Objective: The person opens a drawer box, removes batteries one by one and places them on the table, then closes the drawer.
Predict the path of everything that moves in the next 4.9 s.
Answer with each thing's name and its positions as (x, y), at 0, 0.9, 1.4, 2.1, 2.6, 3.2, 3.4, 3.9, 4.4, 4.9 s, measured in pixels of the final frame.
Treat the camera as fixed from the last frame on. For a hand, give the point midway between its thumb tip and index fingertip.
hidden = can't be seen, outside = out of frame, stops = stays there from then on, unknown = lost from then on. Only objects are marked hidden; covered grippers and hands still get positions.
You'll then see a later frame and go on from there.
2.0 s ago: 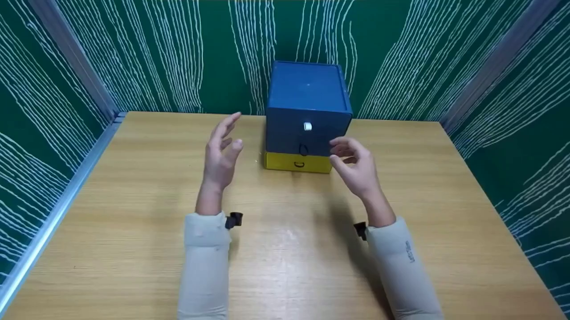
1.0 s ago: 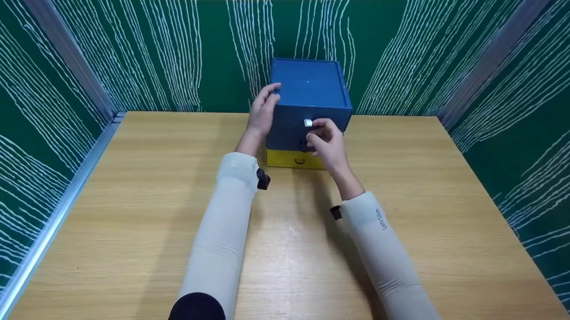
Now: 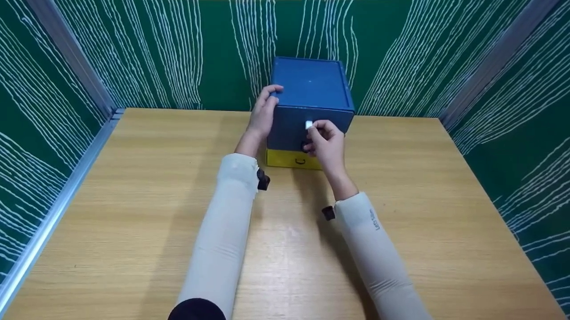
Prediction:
blue drawer with white pull tab: (310, 119) (311, 126) (312, 132) (313, 138) (313, 142) stops
right hand: (322, 126) (325, 139) (327, 151) (327, 160) (328, 168) (331, 176) (332, 175) (340, 172) (364, 151) (360, 136)

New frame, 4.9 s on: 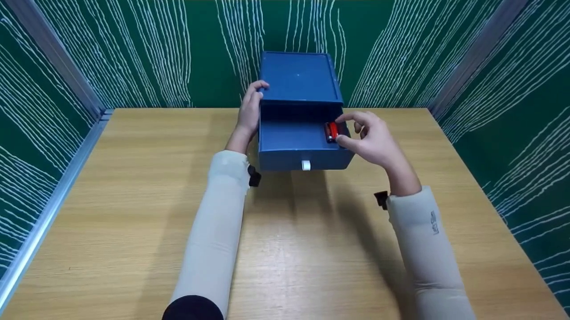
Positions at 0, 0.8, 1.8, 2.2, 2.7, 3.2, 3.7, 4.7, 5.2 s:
red and black metallic battery: (328, 132) (328, 132) (326, 133) (327, 133) (327, 131) (327, 128) (325, 125) (333, 119) (337, 119)
right hand: (349, 128) (340, 127) (337, 130) (337, 133) (336, 133) (336, 130) (336, 126) (341, 122) (346, 120)

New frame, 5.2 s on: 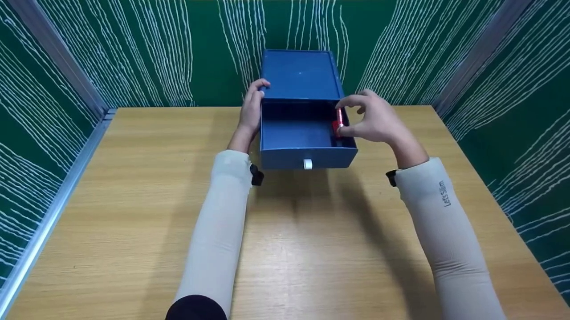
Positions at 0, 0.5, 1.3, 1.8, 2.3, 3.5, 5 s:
red and black metallic battery: (339, 117) (345, 117) (354, 114) (360, 119) (357, 125) (356, 136) hidden
right hand: (349, 118) (354, 118) (362, 115) (367, 120) (366, 126) (363, 136) (362, 148)

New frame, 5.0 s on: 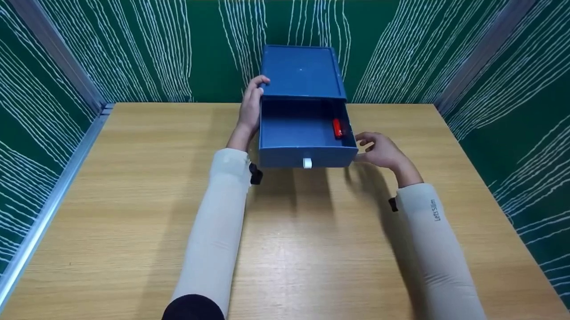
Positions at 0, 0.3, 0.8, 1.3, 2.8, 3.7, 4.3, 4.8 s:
right hand: (363, 147) (364, 150) (366, 154) (365, 158) (365, 164) (365, 152) (367, 139) (371, 127)

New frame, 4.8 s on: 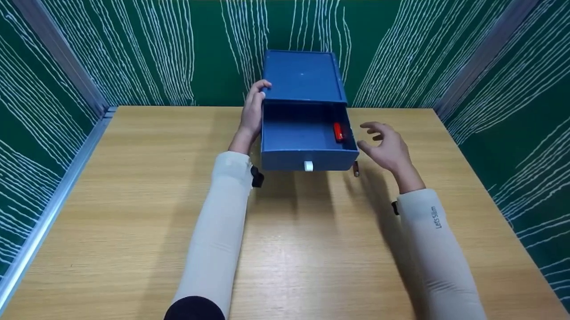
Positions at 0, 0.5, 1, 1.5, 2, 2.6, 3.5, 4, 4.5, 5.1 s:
right hand: (372, 131) (373, 125) (371, 119) (365, 115) (351, 125) (348, 132) (348, 131) (349, 130) (349, 130) (342, 125)

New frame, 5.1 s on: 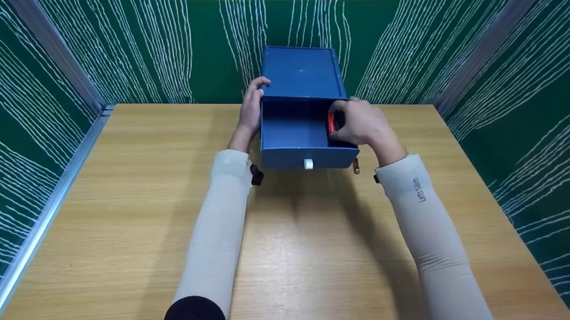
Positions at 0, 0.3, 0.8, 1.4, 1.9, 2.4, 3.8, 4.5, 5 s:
bright red battery: (331, 123) (331, 118) (330, 118) (335, 116) (345, 112) (356, 112) (355, 135) hidden hidden
right hand: (342, 121) (341, 118) (340, 118) (346, 116) (355, 112) (365, 113) (363, 135) (362, 146) (362, 150)

